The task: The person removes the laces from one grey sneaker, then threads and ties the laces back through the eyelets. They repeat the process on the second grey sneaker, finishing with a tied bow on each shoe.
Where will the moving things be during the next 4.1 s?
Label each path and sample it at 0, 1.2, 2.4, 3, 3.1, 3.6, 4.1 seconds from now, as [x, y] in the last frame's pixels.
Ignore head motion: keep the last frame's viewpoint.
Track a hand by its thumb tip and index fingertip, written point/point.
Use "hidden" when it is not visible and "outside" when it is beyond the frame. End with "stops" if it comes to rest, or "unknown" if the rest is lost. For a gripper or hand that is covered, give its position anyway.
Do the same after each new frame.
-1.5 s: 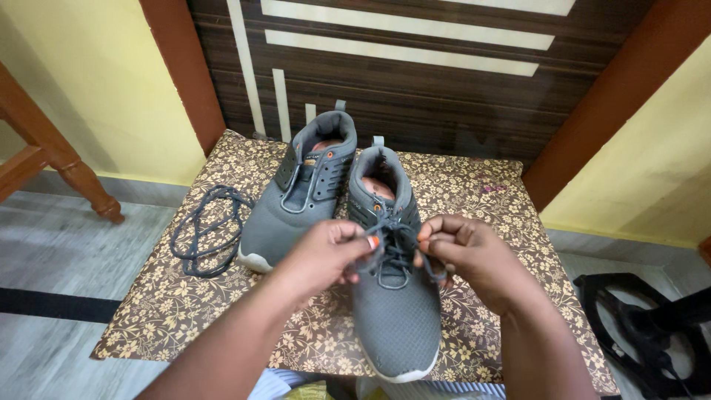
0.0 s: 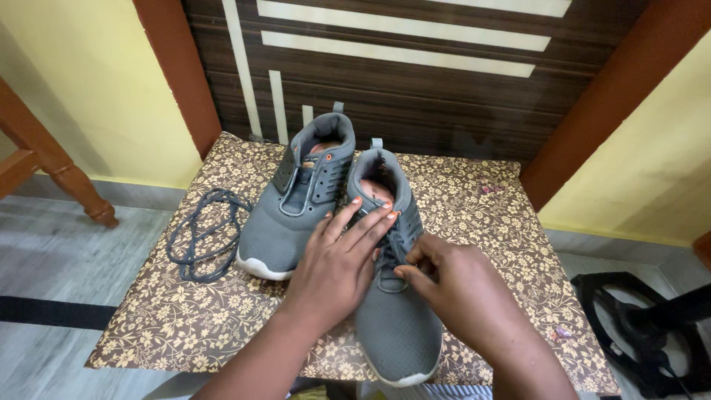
grey sneaker with tied laces: [392, 264] [391, 265] [384, 232] [378, 256] [373, 256] [416, 241] [544, 205]
left hand: [370, 255]/[388, 216] [340, 234]/[335, 227] [384, 279]/[382, 263] [330, 241]/[342, 248] [326, 238]/[340, 245] [332, 237]/[343, 248] [343, 240]/[350, 250]
right hand: [396, 276]/[411, 274] [396, 252]/[388, 228] [387, 248]/[396, 253] [352, 274]/[392, 205] [345, 295]/[382, 206] [399, 256]/[456, 187] [519, 225]/[603, 156]

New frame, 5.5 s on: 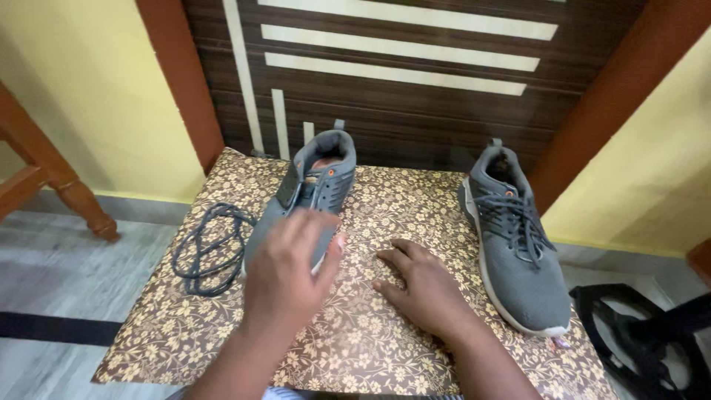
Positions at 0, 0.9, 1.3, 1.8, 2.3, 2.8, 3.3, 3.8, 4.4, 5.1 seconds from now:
grey sneaker without laces: [307, 198] [324, 221] [334, 227] [363, 262] stops
loose grey shoelace: [213, 249] [213, 249] [213, 249] [213, 249] [213, 249] [213, 249] [213, 249] [213, 249] [208, 253] [184, 267]
left hand: [338, 241]/[330, 227] [320, 215]/[276, 196] [322, 220]/[272, 182] [357, 234]/[330, 173] [367, 216]/[360, 200] [376, 208]/[377, 195] [385, 196]/[373, 195] [259, 201]/[240, 202] [198, 288]/[191, 276] [316, 335]/[313, 319]
right hand: [375, 286]/[381, 252] [380, 288]/[382, 255] [400, 249]/[395, 239] [381, 255]/[394, 216] [352, 323]/[347, 306] [353, 332]/[342, 307] [352, 335]/[344, 314] [348, 333]/[339, 311] [349, 329]/[337, 314] [346, 338]/[333, 303]

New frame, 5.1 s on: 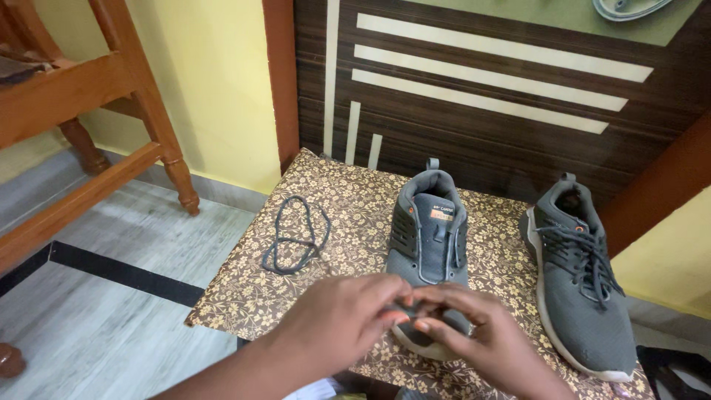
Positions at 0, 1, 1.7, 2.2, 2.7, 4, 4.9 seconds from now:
loose grey shoelace: [298, 239] [591, 254] [470, 243] [442, 200] [459, 200] [395, 217] [522, 277]
left hand: [401, 317]/[397, 303] [608, 149]/[664, 107] [655, 118]/[677, 128] [352, 29]/[361, 41] [301, 47]/[315, 55] [233, 88]/[239, 85] [463, 286]/[449, 274]
right hand: [420, 329]/[408, 297] [477, 317]/[463, 311] [439, 334]/[417, 346] [545, 298]/[515, 303] [566, 271]/[537, 264] [595, 279]/[557, 266] [449, 335]/[434, 293]

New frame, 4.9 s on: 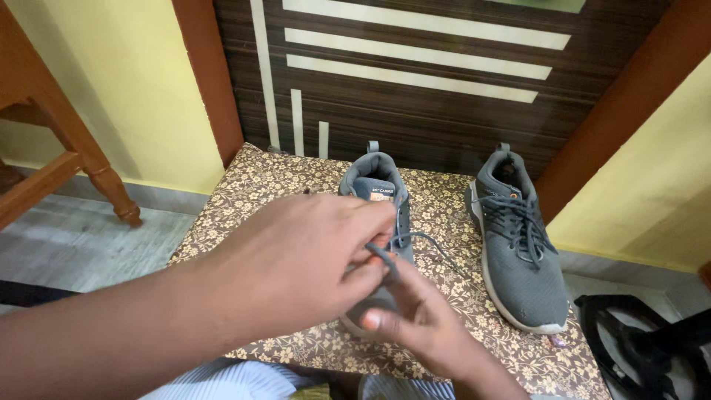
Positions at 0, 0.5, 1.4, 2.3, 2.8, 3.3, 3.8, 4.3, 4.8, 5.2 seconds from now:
loose grey shoelace: [386, 256] [427, 298] [408, 169] [285, 158] [284, 169] [279, 169] [280, 170] [277, 182] [273, 200] [290, 117]
left hand: [369, 268]/[358, 257] [406, 287]/[433, 261] [324, 100]/[312, 153] [89, 4]/[99, 36] [49, 20]/[62, 37] [62, 32]/[83, 45] [67, 37]/[93, 40] [84, 41]/[102, 57] [114, 114]/[111, 120] [103, 99]/[101, 107]
right hand: [366, 319]/[355, 278] [336, 365]/[319, 374] [493, 245]/[483, 282] [485, 246]/[458, 240] [476, 248]/[451, 243] [480, 245]/[455, 243] [478, 244]/[452, 243] [491, 240]/[468, 237] [492, 247]/[470, 246] [497, 242]/[474, 243]

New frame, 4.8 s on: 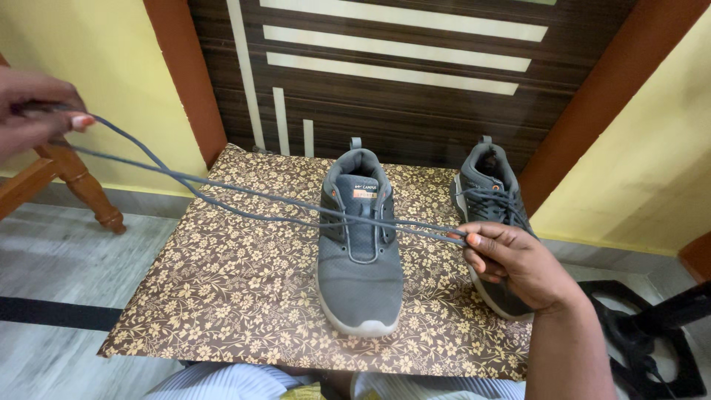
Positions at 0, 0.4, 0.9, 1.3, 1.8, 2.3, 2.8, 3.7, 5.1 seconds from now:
loose grey shoelace: [256, 198] [270, 113] [260, 190] [263, 187] [255, 184] [266, 193] [344, 236] [369, 220] [413, 251]
left hand: [87, 115]/[85, 122] [75, 100]/[74, 108] [64, 135]/[64, 144] [55, 147]/[56, 166] [52, 161]/[52, 169] [53, 181]/[53, 177] [127, 282]/[133, 272] [159, 245]/[166, 237] [360, 274]/[381, 257]
right hand: [475, 235]/[454, 236] [479, 231]/[457, 233] [490, 228]/[469, 226] [494, 221]/[478, 218] [494, 222]/[480, 195] [530, 214]/[516, 204] [582, 205]/[573, 194] [603, 210]/[598, 196] [458, 259]/[457, 243]

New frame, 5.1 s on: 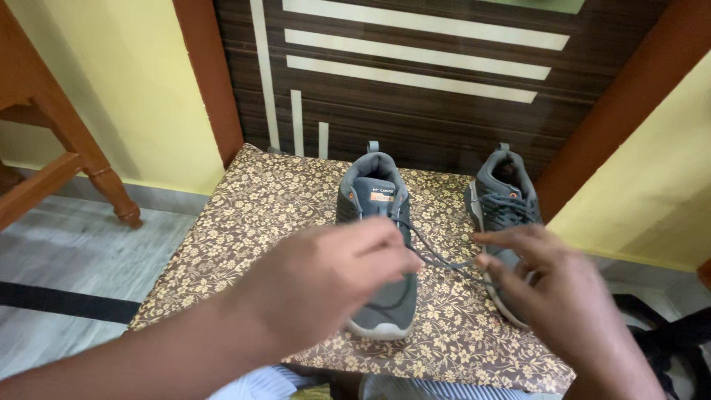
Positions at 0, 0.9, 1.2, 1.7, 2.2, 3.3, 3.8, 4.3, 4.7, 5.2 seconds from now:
grey sneaker without laces: [377, 222] [377, 222] [377, 222] [377, 222] [377, 222] [377, 222] [372, 241] stops
loose grey shoelace: [439, 258] [477, 192] [566, 217] [463, 229] [390, 235] [461, 229] [454, 233] stops
left hand: [389, 280]/[411, 263] [258, 173]/[263, 185] [211, 166]/[215, 170] [396, 239]/[403, 230] [374, 234]/[371, 233] [366, 231]/[369, 221] [359, 222]/[356, 225] stops
right hand: [483, 267]/[481, 251] [671, 220]/[651, 220] [628, 228]/[636, 224] [399, 244]/[394, 217] [407, 241]/[405, 235] [384, 241]/[385, 235] [375, 251]/[376, 243] [370, 251]/[372, 244] [372, 251]/[373, 248] [370, 254]/[367, 248]

